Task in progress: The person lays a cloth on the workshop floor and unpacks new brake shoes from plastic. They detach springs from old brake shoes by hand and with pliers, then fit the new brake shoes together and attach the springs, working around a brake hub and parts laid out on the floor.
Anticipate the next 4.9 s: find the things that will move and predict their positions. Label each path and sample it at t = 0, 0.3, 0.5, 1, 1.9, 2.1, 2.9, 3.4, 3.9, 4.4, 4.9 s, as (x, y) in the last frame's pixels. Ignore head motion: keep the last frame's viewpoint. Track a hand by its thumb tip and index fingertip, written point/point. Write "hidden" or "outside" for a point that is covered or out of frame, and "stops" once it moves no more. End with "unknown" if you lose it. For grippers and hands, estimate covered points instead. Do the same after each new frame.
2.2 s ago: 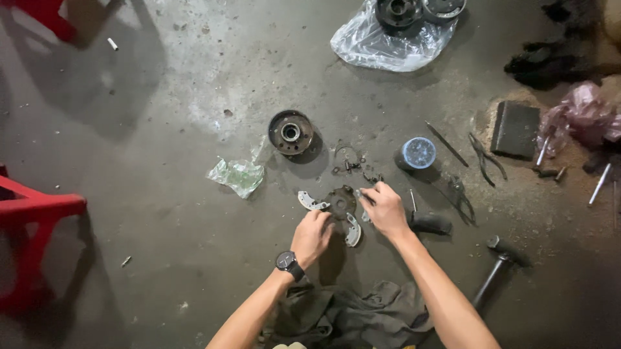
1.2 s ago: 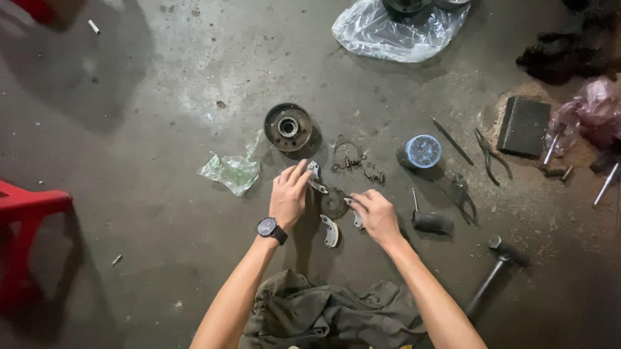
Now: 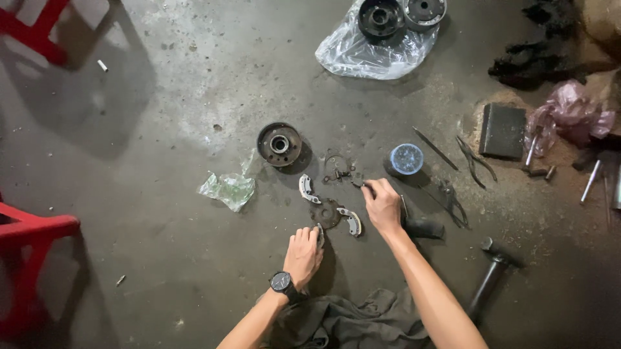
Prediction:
curved silver brake shoe: (319, 237) (323, 239) hidden hidden hidden hidden hidden hidden (314, 250) stops
small jar of dark parts: (405, 162) (405, 162) (402, 162) (346, 238) (340, 221) (340, 220) (339, 220) (339, 222) (321, 215) (316, 214) (327, 223)
round blue jar lid: (408, 159) (408, 159) (402, 159) (352, 239) (406, 178) (406, 178) (406, 178) (406, 178) (406, 178) (403, 177) (353, 203)
small black rubber pieces: hidden hidden hidden hidden hidden (366, 222) (362, 223) (358, 224) (381, 204) (374, 200) (374, 200)
left hand: (319, 252)/(316, 228) (327, 250)/(319, 226) (343, 233)/(331, 203) (350, 260)/(350, 218) (335, 240)/(344, 201) (338, 239)/(343, 199) (335, 238)/(337, 198) (337, 242)/(338, 200) (338, 230)/(314, 192) (333, 230)/(311, 194) (338, 239)/(320, 201)
right hand: (364, 187)/(366, 182) (390, 162)/(412, 141) (393, 172)/(413, 141) (350, 255)/(354, 217) (358, 204)/(346, 206) (371, 201)/(352, 205) (369, 207)/(351, 210) (343, 227)/(345, 216) (375, 207)/(376, 199) (396, 182)/(408, 164) (354, 213)/(364, 173)

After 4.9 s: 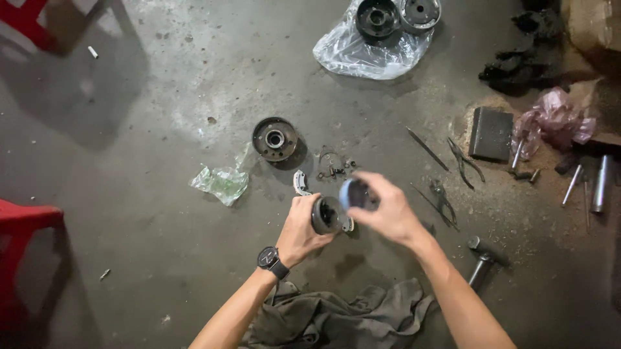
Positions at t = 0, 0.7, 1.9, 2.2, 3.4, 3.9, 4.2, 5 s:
small jar of dark parts: (325, 215) (327, 221) (339, 223) (352, 211) (407, 144) stops
round blue jar lid: (353, 195) (328, 222) (347, 225) (358, 211) (412, 141) stops
small black rubber pieces: (369, 196) (369, 196) (369, 196) (370, 197) (371, 202) (337, 219) (337, 218) (331, 226)
left hand: (335, 232)/(319, 194) (336, 244)/(329, 198) (340, 245)/(344, 202) (353, 237)/(345, 188) (306, 221)/(303, 204) (331, 225)/(334, 214) (329, 222)/(334, 217) (328, 227)/(331, 227)
right hand: (352, 207)/(363, 168) (334, 242)/(337, 188) (345, 244)/(352, 196) (342, 233)/(356, 187) (367, 206)/(367, 198) (345, 224)/(342, 219) (346, 223)/(340, 220) (336, 232)/(334, 222)

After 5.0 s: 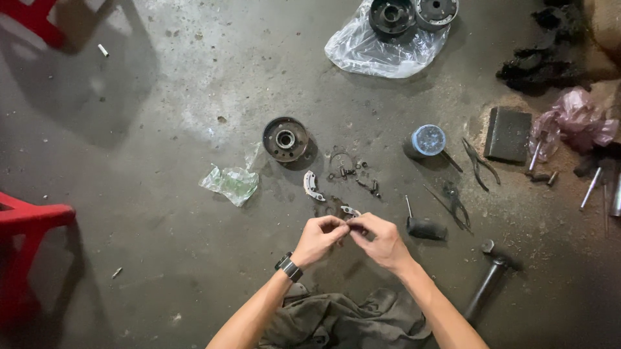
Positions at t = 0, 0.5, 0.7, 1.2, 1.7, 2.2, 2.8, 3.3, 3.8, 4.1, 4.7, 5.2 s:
curved silver brake shoe: (322, 240) (322, 240) (322, 240) (327, 235) (333, 231) (339, 227) (340, 225) (347, 223) (343, 224) (350, 224) (349, 225) (339, 228)
small black rubber pieces: (348, 226) (341, 200) (340, 199) (362, 196) (382, 194) (389, 201) (382, 206) (362, 212) (360, 213) (360, 211) (358, 216) hidden
left hand: (344, 227)/(346, 226) (322, 223)/(322, 218) (324, 223)/(324, 218) (334, 241)/(324, 219) (333, 237)/(341, 219) (335, 223)/(335, 209) (339, 225)/(340, 211) (357, 221)/(360, 207) (354, 219)/(355, 209) (351, 214)/(354, 212) (350, 216)/(357, 214) (342, 227)/(338, 215)
right hand: (353, 231)/(351, 221) (339, 204)/(341, 195) (339, 203)/(342, 196) (339, 206)/(347, 198) (379, 196)/(384, 190) (386, 207)/(393, 190) (381, 212)/(382, 201) (369, 220)/(365, 211) (367, 225)/(362, 211) (363, 223)/(365, 207) (359, 223)/(361, 212) (363, 218)/(365, 210)

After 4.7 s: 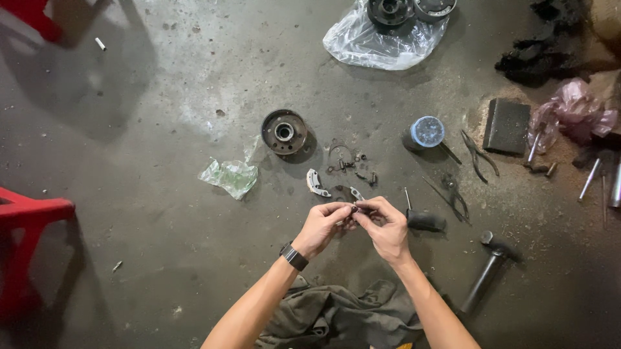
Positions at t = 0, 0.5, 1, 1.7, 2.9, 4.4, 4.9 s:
curved silver brake shoe: (345, 217) (336, 221) (338, 222) (338, 219) (342, 222) (334, 224) (325, 224)
left hand: (346, 209)/(354, 207) (339, 219)/(335, 208) (332, 228)/(332, 220) (333, 226)/(331, 218) (335, 223)/(336, 213) (343, 217)/(345, 208) (314, 222)/(313, 214)
right hand: (356, 216)/(358, 205) (360, 211)/(362, 203) (360, 214)/(362, 206) (353, 208)/(361, 205) (374, 186)/(379, 184) (353, 214)/(353, 206) (330, 213)/(331, 207)

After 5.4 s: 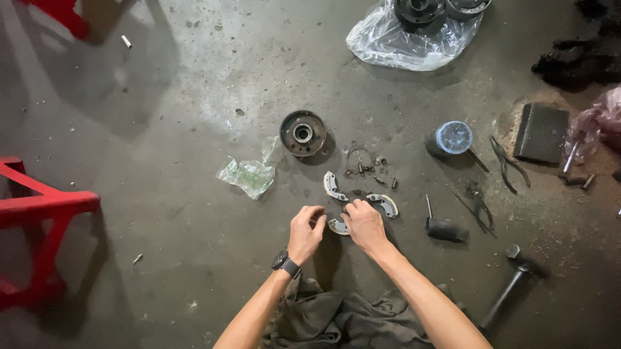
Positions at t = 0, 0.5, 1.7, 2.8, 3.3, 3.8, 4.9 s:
curved silver brake shoe: (332, 187) (348, 196) (350, 195) (347, 197) (365, 203) (365, 207) (379, 209)
curved silver brake shoe: (384, 204) (384, 204) (374, 214) (347, 215) (367, 231) (368, 233) (383, 245)
curved silver brake shoe: (338, 227) (344, 237) (351, 231) (347, 226) (369, 247) (370, 248) (376, 263)
dark round metal plate: (355, 199) (355, 199) (355, 199) (351, 217) (370, 234) (370, 238) (387, 251)
left hand: (324, 216)/(323, 208) (337, 204)/(340, 190) (340, 239)/(346, 196) (338, 240)/(322, 191) (368, 270)/(358, 189) (371, 272)/(361, 199) (382, 293)/(380, 186)
right hand: (342, 217)/(347, 212) (359, 226)/(364, 224) (380, 222)/(383, 225) (341, 240)/(359, 185) (368, 263)/(368, 193) (370, 261)/(368, 198) (379, 281)/(383, 194)

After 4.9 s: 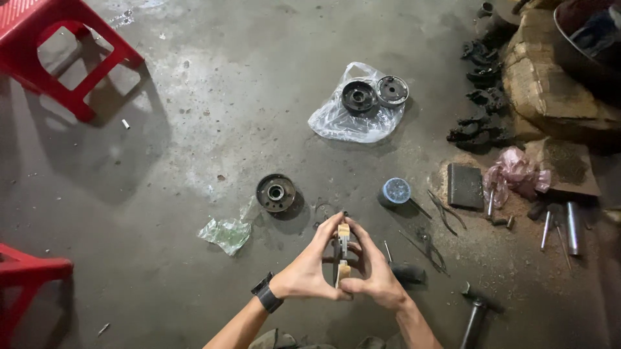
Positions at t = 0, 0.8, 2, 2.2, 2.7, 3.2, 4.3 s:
curved silver brake shoe: (343, 232) hidden (345, 242) (339, 248) (332, 243) (325, 238) (324, 238)
curved silver brake shoe: (343, 272) (350, 292) (346, 269) (334, 270) (331, 267) stops
dark round metal plate: (346, 252) (345, 272) (341, 256) (344, 260) (338, 256) (332, 252) (332, 250)
left hand: (348, 294)/(341, 211) (349, 300)/(351, 232) (349, 288)/(342, 230) (331, 283)/(323, 232) (318, 248)/(315, 232) (317, 253)/(317, 244) (333, 267)/(331, 263)
right hand: (345, 285)/(346, 220) (374, 252)/(349, 235) (345, 272)/(341, 232) (330, 277)/(341, 240) (320, 266)/(324, 227) (366, 237)/(368, 227) (355, 251)/(363, 256)

